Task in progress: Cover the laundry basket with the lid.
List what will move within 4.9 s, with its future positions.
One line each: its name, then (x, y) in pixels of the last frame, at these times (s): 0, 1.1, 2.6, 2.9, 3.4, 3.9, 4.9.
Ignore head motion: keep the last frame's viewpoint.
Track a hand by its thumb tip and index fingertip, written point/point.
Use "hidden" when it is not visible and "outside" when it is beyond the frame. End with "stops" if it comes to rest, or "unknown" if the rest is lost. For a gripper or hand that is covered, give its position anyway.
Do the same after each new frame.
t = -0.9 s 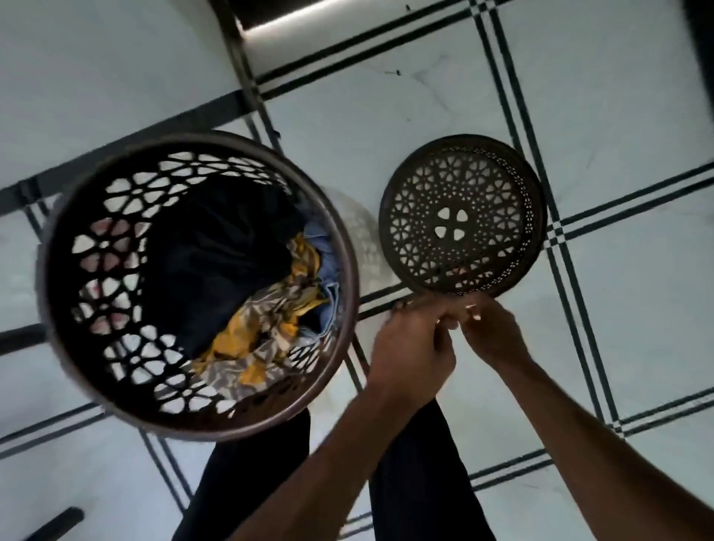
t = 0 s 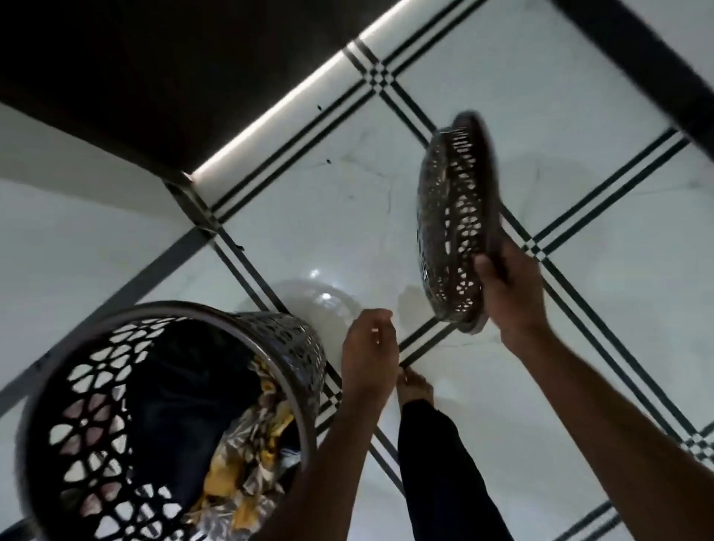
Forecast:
round brown perforated plastic lid: (459, 221) (106, 480) (134, 459) (100, 459) (100, 456) (59, 470) (82, 468)
left hand: (384, 323)/(395, 317) outside outside (20, 540)/(38, 516) outside/(5, 428) outside (6, 418)/(13, 426)
right hand: (476, 257)/(469, 255) (272, 507)/(277, 478) (315, 503)/(314, 434) (226, 319)/(216, 307) (161, 300)/(159, 300) (149, 293)/(133, 297) (31, 338)/(59, 324)

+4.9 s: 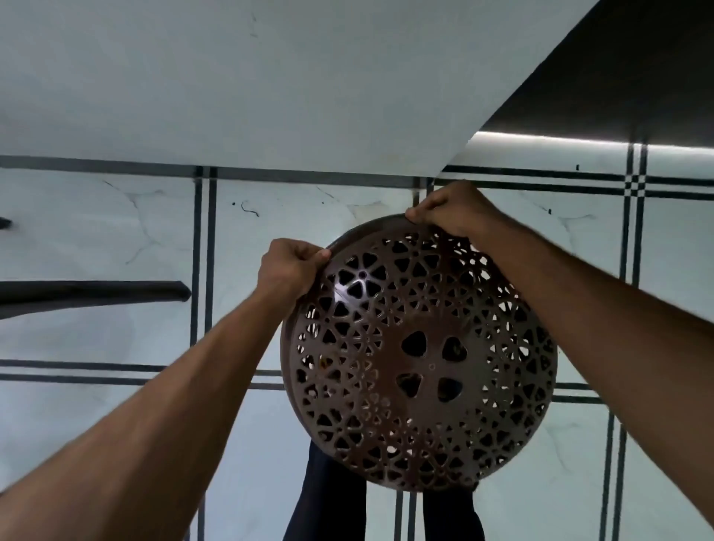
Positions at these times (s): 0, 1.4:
left hand: (329, 251)/(333, 262) (325, 430)/(333, 437)
right hand: (403, 213)/(410, 213) (514, 429)/(499, 422)

